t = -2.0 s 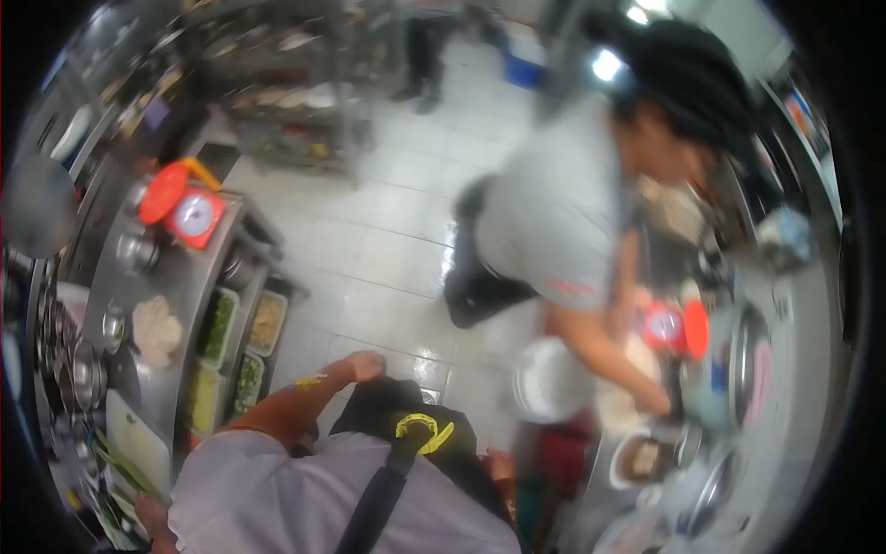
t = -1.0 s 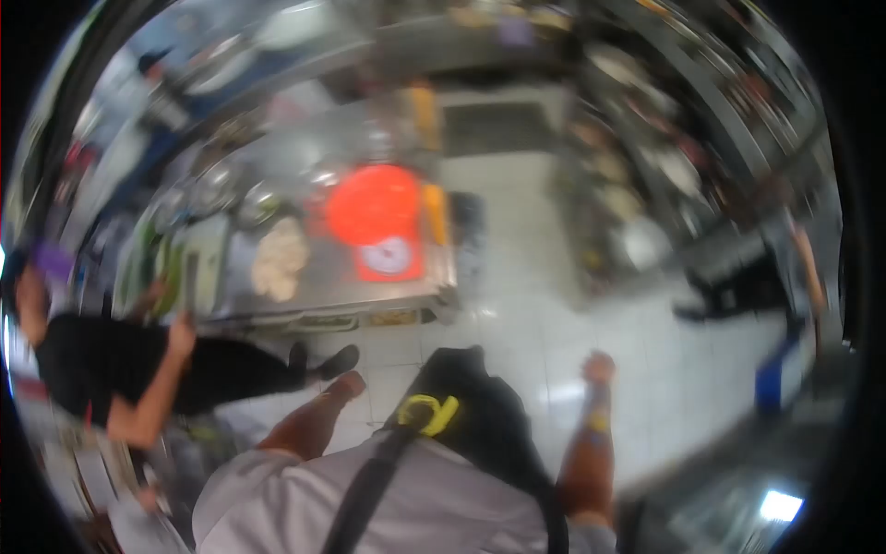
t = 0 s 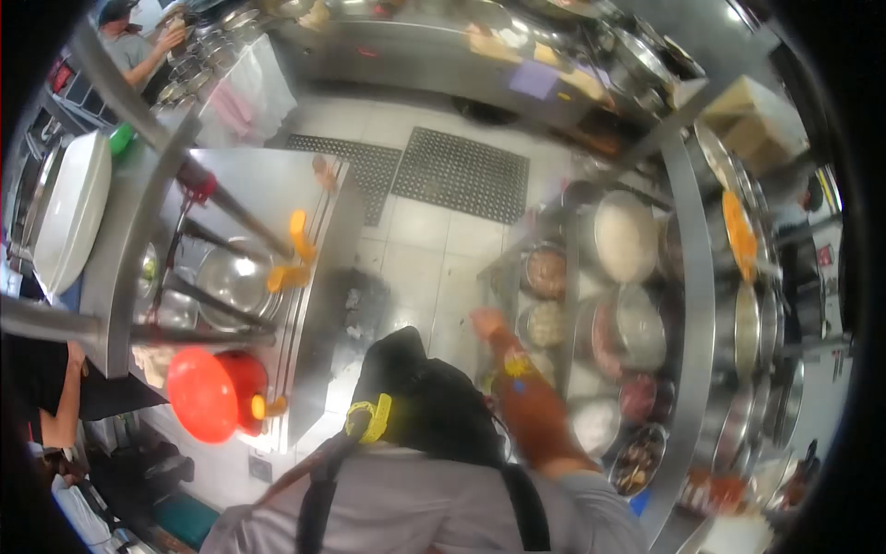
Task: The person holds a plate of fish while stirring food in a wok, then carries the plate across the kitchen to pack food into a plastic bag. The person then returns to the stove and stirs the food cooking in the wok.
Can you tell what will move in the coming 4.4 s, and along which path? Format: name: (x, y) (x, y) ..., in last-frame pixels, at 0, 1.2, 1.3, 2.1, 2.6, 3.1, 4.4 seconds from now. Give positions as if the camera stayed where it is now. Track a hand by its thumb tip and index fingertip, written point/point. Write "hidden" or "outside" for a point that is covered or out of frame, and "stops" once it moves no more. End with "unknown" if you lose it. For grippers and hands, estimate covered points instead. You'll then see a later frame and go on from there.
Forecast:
steel ladle with black handle: hidden hidden hidden (552, 31) (552, 31) (553, 31) (572, 26)
left hand: (344, 441)/(337, 445) (424, 141)/(422, 147) (429, 134)/(428, 139) (434, 103)/(430, 106) (472, 118)/(467, 123) (473, 110)/(468, 114) (423, 19)/(420, 26)
right hand: (472, 321)/(468, 322) outside outside outside (561, 1)/(551, 2) (566, 23)/(566, 25) (593, 12)/(591, 14)

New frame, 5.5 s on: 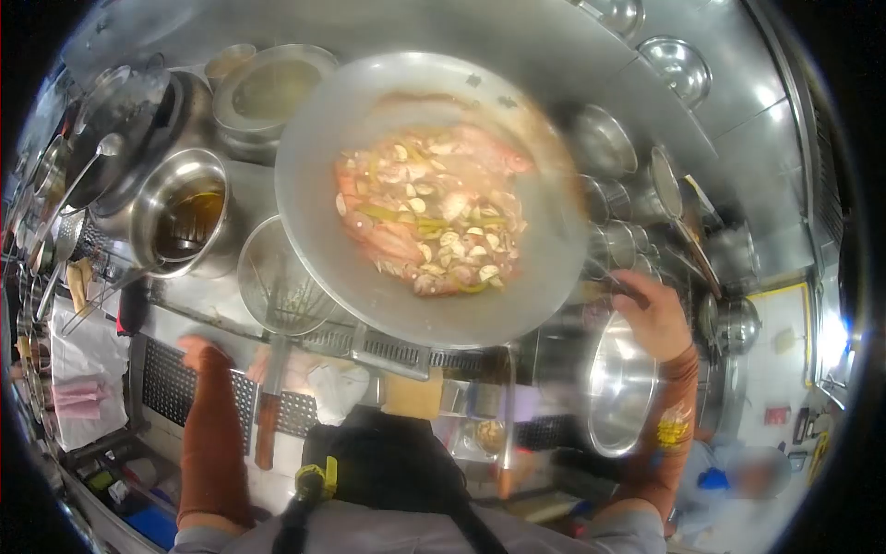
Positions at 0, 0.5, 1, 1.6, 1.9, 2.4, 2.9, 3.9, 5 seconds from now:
steel ladle with black handle: (581, 260) (525, 296) (573, 189) (558, 241) (517, 292) (506, 280) (541, 175) (525, 313) (415, 480)
left hand: (181, 337)/(198, 356) (181, 336)/(196, 355) (178, 341)/(195, 361) (178, 340)/(197, 354) (181, 337)/(202, 355) (184, 333)/(201, 348) (180, 332)/(198, 352) (170, 347)/(177, 365) (299, 549)/(289, 543)
right hand: (619, 302)/(620, 279) (594, 313)/(583, 291) (620, 247)/(618, 230) (573, 289)/(576, 268) (571, 312)/(569, 302) (562, 287)/(565, 282) (582, 236)/(587, 218) (516, 422)/(534, 394) outside

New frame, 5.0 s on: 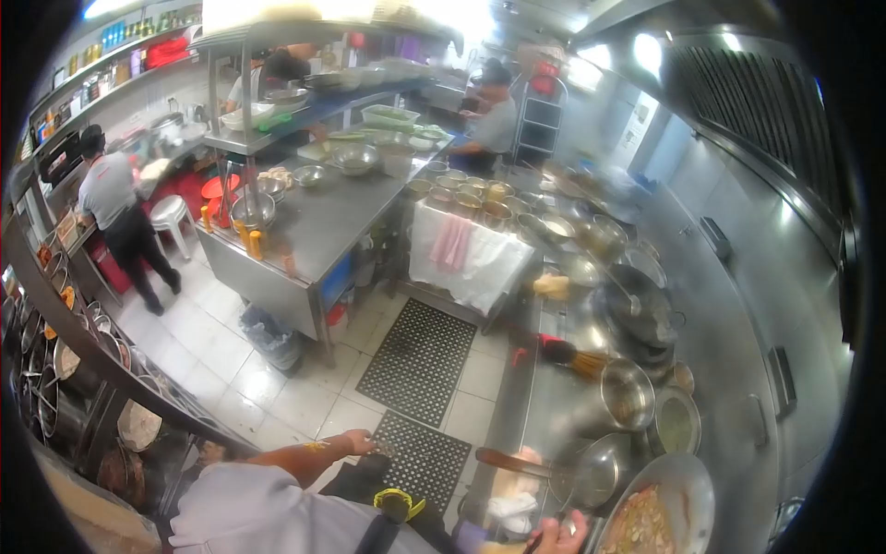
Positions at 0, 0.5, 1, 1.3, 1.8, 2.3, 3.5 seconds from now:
steel ladle with black handle: (534, 539) (468, 423) (432, 248) (445, 234) (491, 237) (469, 190) (556, 358)
left hand: (371, 445)/(364, 435) (308, 384)/(302, 385) (308, 380)/(303, 381) (317, 377)/(311, 382) (372, 322)/(366, 323) (356, 298)/(351, 302) (388, 359)/(387, 359)
right hand: (549, 522)/(572, 512) (484, 407)/(509, 395) (431, 290)/(448, 278) (452, 274)/(465, 261) (491, 267)/(502, 261) (464, 211)/(476, 208) (523, 382)/(546, 385)

